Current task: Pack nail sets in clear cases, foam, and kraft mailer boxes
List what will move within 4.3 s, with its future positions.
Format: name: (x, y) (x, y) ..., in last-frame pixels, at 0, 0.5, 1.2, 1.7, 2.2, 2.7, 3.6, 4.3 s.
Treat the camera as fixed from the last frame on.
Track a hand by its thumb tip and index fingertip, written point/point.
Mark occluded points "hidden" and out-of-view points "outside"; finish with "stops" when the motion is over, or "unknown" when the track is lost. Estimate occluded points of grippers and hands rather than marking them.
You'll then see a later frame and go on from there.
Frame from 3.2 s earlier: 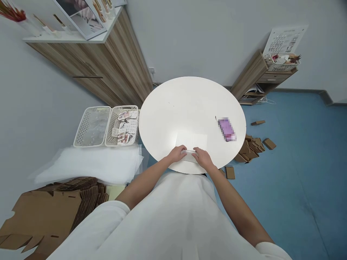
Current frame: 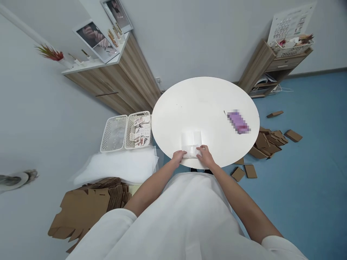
white foam-wrapped nail case: (191, 147) (196, 145) (196, 145) (195, 146) (198, 155) (197, 149) (198, 148) (184, 142)
left hand: (186, 153)/(185, 154) (197, 154)/(197, 155) (192, 154)/(195, 148) (194, 160)/(196, 149) (195, 164)/(198, 158) (195, 151)/(192, 147) (193, 152)/(187, 148) (183, 148)/(178, 142)
right hand: (198, 156)/(197, 149) (199, 155)/(197, 150) (198, 155)/(198, 147) (199, 159)/(194, 150) (201, 165)/(196, 158) (201, 148)/(202, 145) (204, 157)/(205, 148) (188, 147)/(189, 141)

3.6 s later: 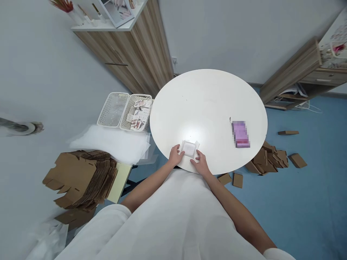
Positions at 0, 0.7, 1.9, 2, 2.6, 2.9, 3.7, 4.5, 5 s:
white foam-wrapped nail case: (189, 149) (177, 139) (157, 117) stops
kraft mailer box: (69, 178) (69, 178) (69, 178) (69, 178) (69, 178) (69, 178) (64, 181) (45, 183) (73, 173)
left hand: (183, 152)/(179, 145) (174, 144)/(172, 137) (156, 130)/(152, 121) (156, 134)/(153, 125) (137, 167)/(138, 161) (99, 180)/(96, 176) (83, 194)/(81, 190) (55, 199)/(66, 191) (86, 189)/(91, 180)
right hand: (192, 160)/(196, 151) (179, 146)/(183, 139) (159, 128)/(165, 122) (161, 131)/(167, 125) (148, 155)/(149, 152) (119, 163)/(119, 159) (78, 163)/(81, 162) (68, 186)/(73, 174) (93, 160)/(98, 156)

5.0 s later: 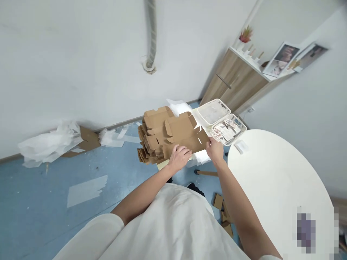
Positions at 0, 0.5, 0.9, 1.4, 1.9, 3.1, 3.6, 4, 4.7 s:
kraft mailer box: (185, 135) (232, 154) (272, 183) (268, 197) (269, 195) (271, 198) (269, 197) (267, 195) (261, 193)
left hand: (191, 157)/(194, 153) (214, 162)/(206, 148) (246, 182)/(249, 168) (249, 188)/(249, 175) (249, 191)/(251, 175) (258, 206)/(268, 194) (259, 205)/(269, 189) (258, 204)/(268, 191) (245, 184)/(245, 177)
right hand: (209, 143)/(207, 141) (263, 174)/(255, 169) (289, 217)/(296, 212) (281, 231)/(285, 226) (277, 221)/(284, 223) (286, 205)/(285, 199) (286, 207)/(282, 199) (263, 218)/(274, 200) (260, 215)/(270, 199)

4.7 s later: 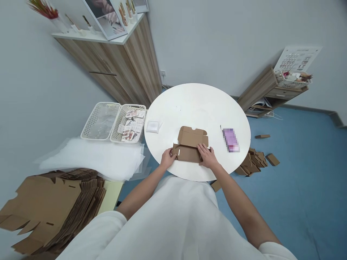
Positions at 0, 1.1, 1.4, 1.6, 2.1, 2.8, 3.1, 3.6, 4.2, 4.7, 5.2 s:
kraft mailer box: (190, 147) (189, 150) (188, 150) (188, 150) (188, 150) (191, 149) (191, 148) (191, 149) (192, 149) (193, 150) (196, 140)
left hand: (175, 155)/(173, 149) (175, 157)/(176, 154) (174, 157)/(175, 154) (177, 157)/(175, 149) (180, 168)/(181, 147) (184, 167)/(182, 147) (186, 168)/(183, 148) (186, 169)/(183, 147) (187, 169)/(184, 147) (186, 164)/(179, 153) (191, 156)/(184, 146)
right hand: (200, 164)/(197, 146) (195, 172)/(194, 149) (194, 171)/(194, 149) (195, 171)/(194, 149) (195, 171)/(195, 148) (205, 162)/(206, 154) (202, 158)/(203, 154) (203, 160)/(204, 158) (204, 160)/(204, 158) (204, 160)/(206, 158) (208, 151)/(207, 150)

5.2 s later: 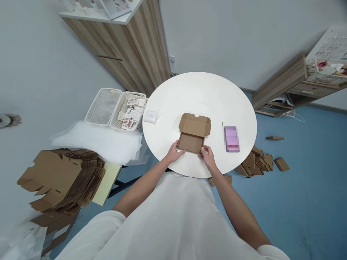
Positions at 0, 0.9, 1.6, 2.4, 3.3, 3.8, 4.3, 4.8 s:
white foam-wrapped nail case: (151, 116) (148, 115) (153, 122) (190, 142) (188, 143) (188, 143) (188, 143) hidden
kraft mailer box: (193, 135) (193, 135) (193, 135) (193, 135) (193, 135) (194, 131) (192, 136) (189, 143)
left hand: (184, 151)/(179, 140) (150, 123)/(144, 118) (153, 128)/(154, 125) (186, 147)/(187, 141) (176, 125)/(176, 127) (173, 118)/(182, 122) (173, 125)/(181, 128) (173, 130)/(180, 135)
right hand: (203, 148)/(203, 146) (157, 122)/(163, 119) (162, 128)/(165, 124) (196, 148)/(198, 142) (212, 136)/(211, 136) (216, 128)/(207, 124) (212, 137)/(206, 132) (212, 141)/(203, 140)

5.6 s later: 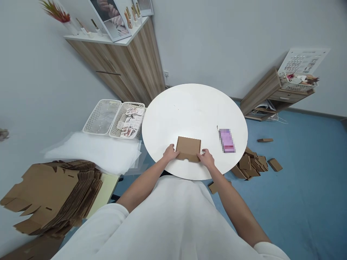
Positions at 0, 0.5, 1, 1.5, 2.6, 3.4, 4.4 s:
kraft mailer box: (188, 149) (188, 149) (189, 148) (189, 145) (189, 145) (187, 156) (239, 179)
left hand: (179, 151)/(174, 146) (177, 159)/(178, 147) (181, 151)/(180, 145) (180, 145)/(179, 139) (178, 143)/(176, 139) (177, 162)/(177, 152) (233, 166)/(226, 162)
right hand: (199, 154)/(202, 151) (197, 162)/(200, 153) (203, 150)/(201, 147) (202, 141)/(204, 149) (202, 146)/(201, 142) (197, 163)/(202, 159) (252, 182)/(247, 181)

